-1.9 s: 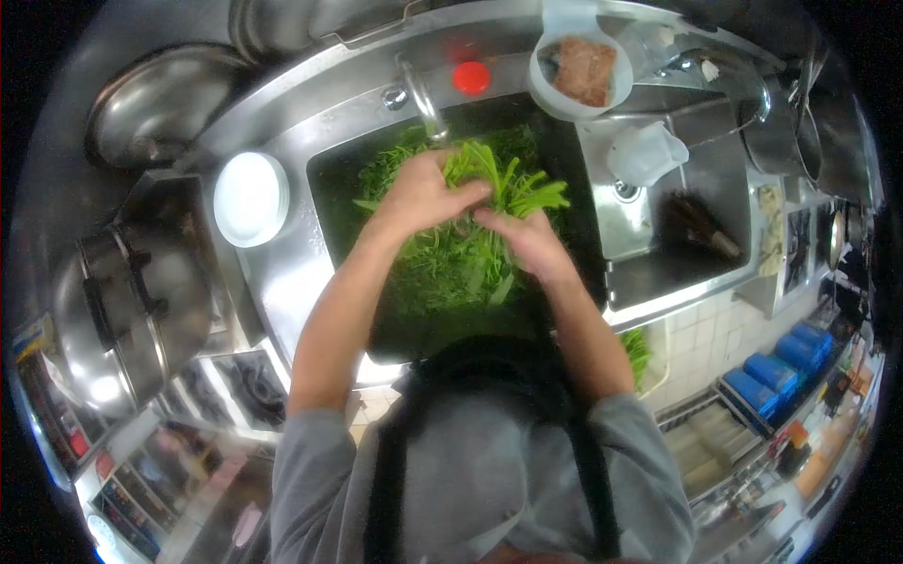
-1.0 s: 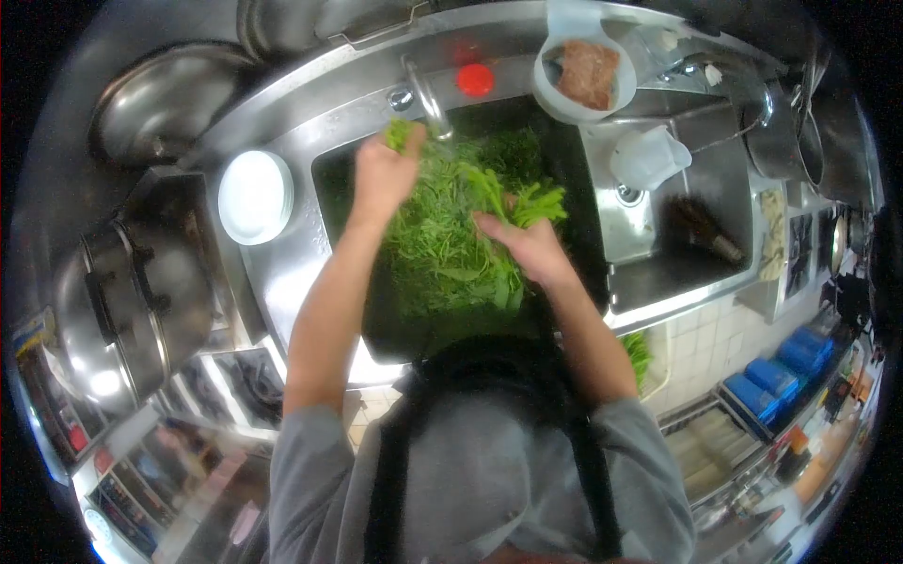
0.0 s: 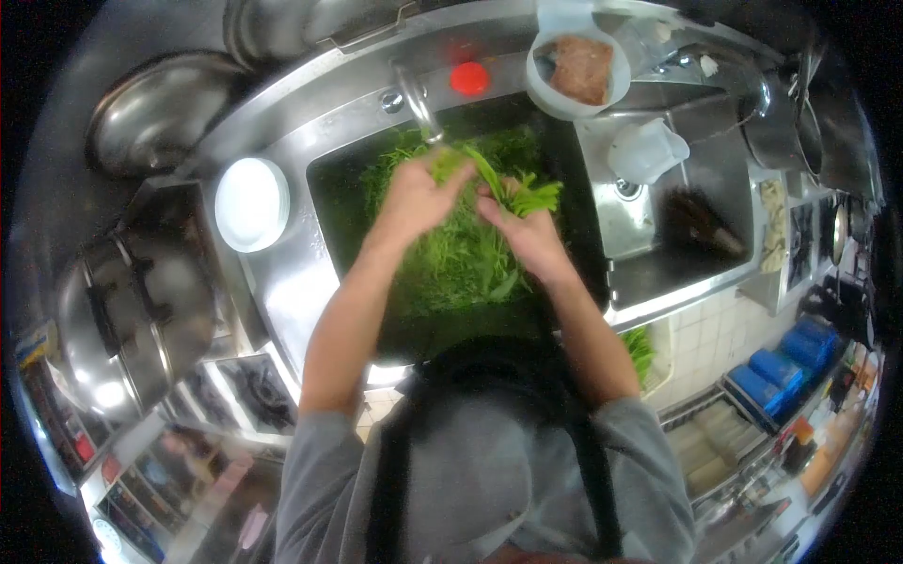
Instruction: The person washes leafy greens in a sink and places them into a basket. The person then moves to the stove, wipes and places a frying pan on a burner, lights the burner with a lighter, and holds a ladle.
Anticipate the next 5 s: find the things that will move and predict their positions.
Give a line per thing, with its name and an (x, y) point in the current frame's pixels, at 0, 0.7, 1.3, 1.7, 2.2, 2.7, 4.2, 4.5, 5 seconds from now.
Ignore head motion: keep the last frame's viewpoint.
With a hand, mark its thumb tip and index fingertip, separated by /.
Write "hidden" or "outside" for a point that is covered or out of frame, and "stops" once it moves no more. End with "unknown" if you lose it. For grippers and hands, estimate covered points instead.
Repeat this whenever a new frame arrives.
bunch of leafy greens: (470, 190) (462, 196) (461, 194) (462, 196) (451, 199) (441, 199) (462, 209) (474, 207) (436, 200)
left hand: (471, 170)/(470, 164) (453, 149)/(456, 153) (469, 173)/(471, 160) (451, 152)/(458, 148) (476, 160)/(469, 161) (395, 140)/(383, 122) (470, 161)/(457, 157) (485, 197)/(467, 196) (410, 129)/(419, 125)
right hand: (484, 202)/(485, 187) (485, 184)/(485, 168) (481, 195)/(485, 175) (491, 189)/(496, 173) (470, 196)/(477, 177) (482, 207)/(484, 197) (475, 212)/(471, 173) (480, 213)/(477, 182) (523, 201)/(512, 181)

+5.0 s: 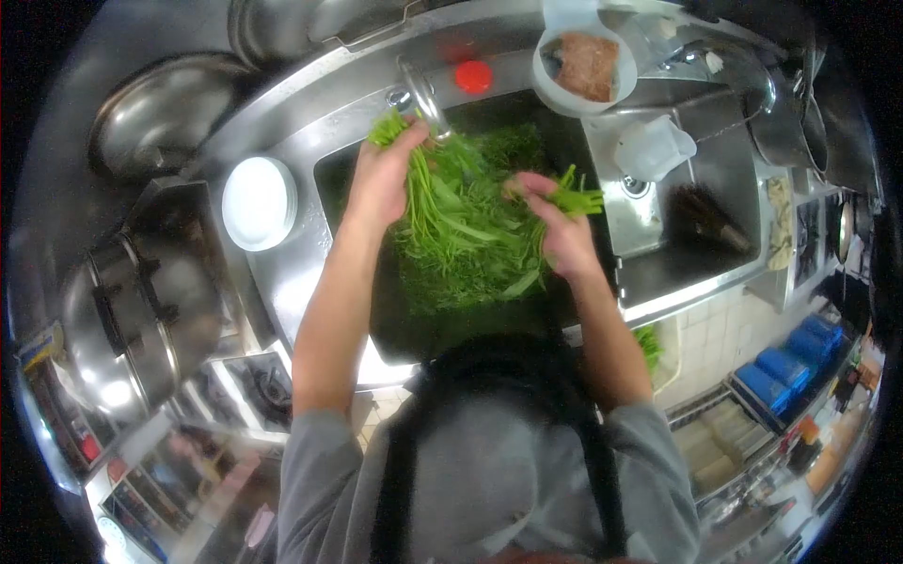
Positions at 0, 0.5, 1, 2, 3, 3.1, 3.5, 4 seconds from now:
bunch of leafy greens: (444, 197) (482, 199) (482, 195) (475, 199) (459, 200) (441, 198) (458, 211) (416, 203)
left hand: (418, 126)/(427, 123) (499, 147)/(495, 144) (491, 148)/(483, 141) (495, 162)/(489, 155) (442, 133)/(445, 135) (409, 129)/(413, 127) (465, 169)/(461, 159) (410, 146)/(417, 143)
right hand: (532, 198)/(520, 179) (507, 190)/(508, 168) (503, 184)/(511, 167) (494, 178)/(492, 170) (499, 210)/(487, 203) (505, 216)/(494, 211) (512, 205)/(507, 215) (549, 216)/(542, 214)

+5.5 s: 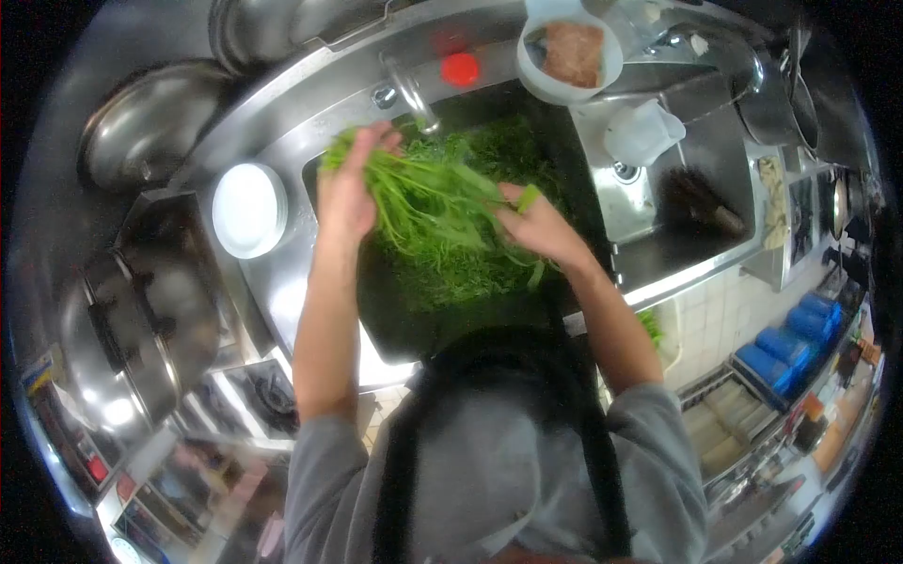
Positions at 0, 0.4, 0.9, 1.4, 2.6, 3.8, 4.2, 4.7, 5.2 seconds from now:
bunch of leafy greens: (420, 195) (465, 188) (468, 183) (454, 190) (388, 234) (647, 354) (641, 373) (633, 343) (633, 343)
left hand: (365, 126)/(372, 127) (488, 182)/(482, 168) (500, 178)/(475, 160) (468, 146)/(463, 139) (412, 255)/(402, 229) (491, 293)/(488, 249) (405, 283)/(397, 263) (402, 299)/(394, 272) (346, 309)/(353, 285)
right hand: (491, 212)/(482, 205) (466, 195)/(460, 179) (478, 190)/(476, 165) (475, 184)/(479, 174) (352, 242)/(360, 202) (653, 382)/(661, 366) (652, 383)/(658, 378) (633, 356)/(656, 359) (617, 342)/(636, 338)

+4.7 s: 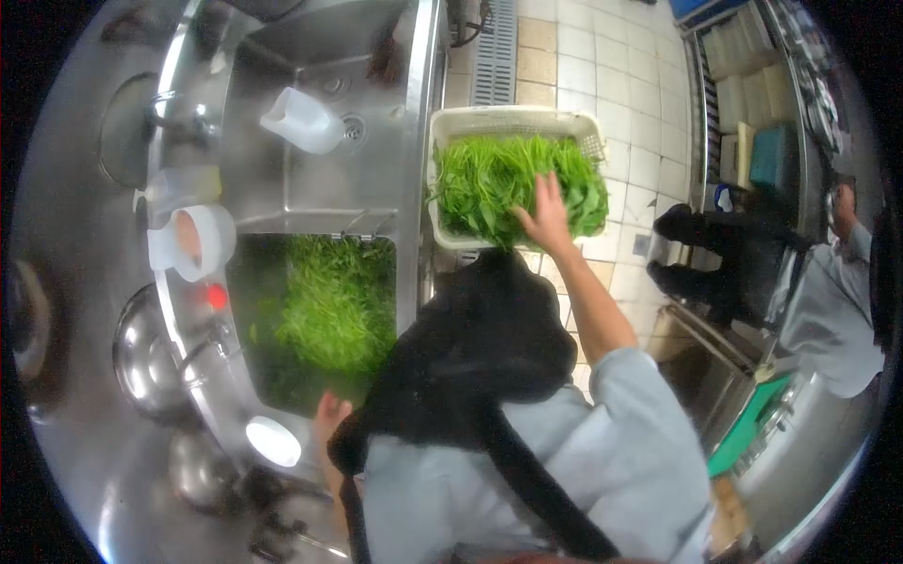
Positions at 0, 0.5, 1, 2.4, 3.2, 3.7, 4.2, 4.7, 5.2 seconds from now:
left hand: (343, 402)/(330, 392) (344, 433)/(334, 418) (274, 383)/(270, 377) (220, 361)/(225, 338) (225, 346)/(222, 343) (231, 336)/(215, 333) (293, 364)/(292, 355) (589, 353)/(582, 246) (700, 255)/(713, 208)
right hand: (517, 209)/(542, 175) (511, 210)/(521, 182) (550, 214)/(540, 176) (232, 400)/(224, 372) (577, 250)/(577, 236) (599, 290)/(607, 273) (618, 271)/(618, 260) (558, 276)/(527, 261) (743, 291)/(729, 285)

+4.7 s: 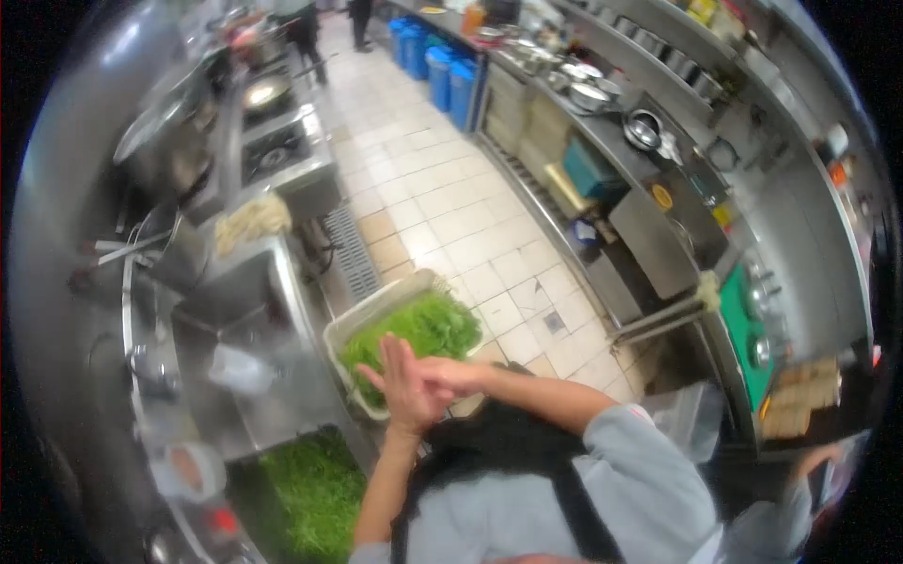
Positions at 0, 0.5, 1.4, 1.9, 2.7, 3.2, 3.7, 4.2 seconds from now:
left hand: (444, 393)/(394, 341) (510, 289)/(490, 256) (461, 205)/(442, 208) (435, 132)/(420, 136) (377, 106)/(371, 111) (322, 82)/(320, 86) (314, 72)/(314, 77) (307, 68)/(308, 78)
right hand: (409, 370)/(396, 377) (564, 275)/(551, 283) (564, 179)/(560, 181) (547, 164)/(545, 169) (437, 92)/(434, 94) (425, 75)/(427, 79) (415, 80)/(416, 84) (370, 55)/(370, 59)

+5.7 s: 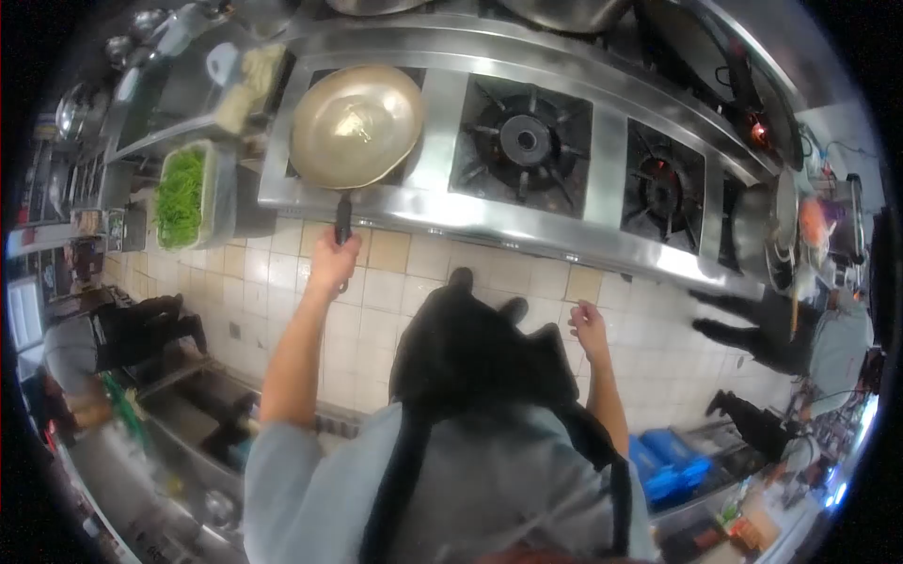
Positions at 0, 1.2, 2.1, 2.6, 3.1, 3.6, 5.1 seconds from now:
frying pan with black handle: (357, 127) (328, 110) stops
left hand: (357, 237)/(352, 239) (453, 421)/(440, 421) (530, 374)/(513, 368) (543, 374)/(524, 368) (541, 375)/(520, 369) (537, 372)/(523, 368) (502, 377)/(494, 375)
right hand: (572, 310)/(576, 304) (564, 256)/(564, 256) (559, 254)/(559, 254) (558, 253)/(559, 255) (559, 261)/(556, 259) (522, 323)/(523, 318) (496, 341)/(499, 341)

